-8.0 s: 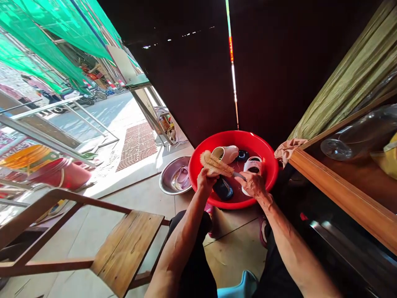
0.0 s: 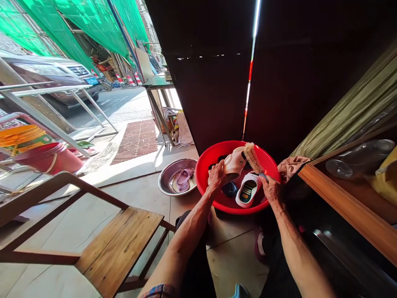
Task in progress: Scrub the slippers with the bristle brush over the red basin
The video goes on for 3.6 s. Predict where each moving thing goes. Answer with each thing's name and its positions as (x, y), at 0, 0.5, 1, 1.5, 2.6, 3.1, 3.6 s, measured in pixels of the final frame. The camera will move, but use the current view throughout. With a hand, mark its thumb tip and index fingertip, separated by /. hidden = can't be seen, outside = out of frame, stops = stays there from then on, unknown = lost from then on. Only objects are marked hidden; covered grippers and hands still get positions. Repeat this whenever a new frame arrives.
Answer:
bristle brush: (255, 162) (245, 169) (250, 161) (245, 168) (244, 164) (250, 156) (244, 158)
white slipper with striped insole: (232, 165) (231, 163) (231, 162) hidden hidden hidden (228, 157)
right hand: (259, 177)/(260, 180) (254, 180)/(255, 179) (255, 175)/(257, 178) (248, 181)/(251, 191) (248, 176)/(249, 183) (255, 171)/(255, 176) (247, 170)/(248, 175)

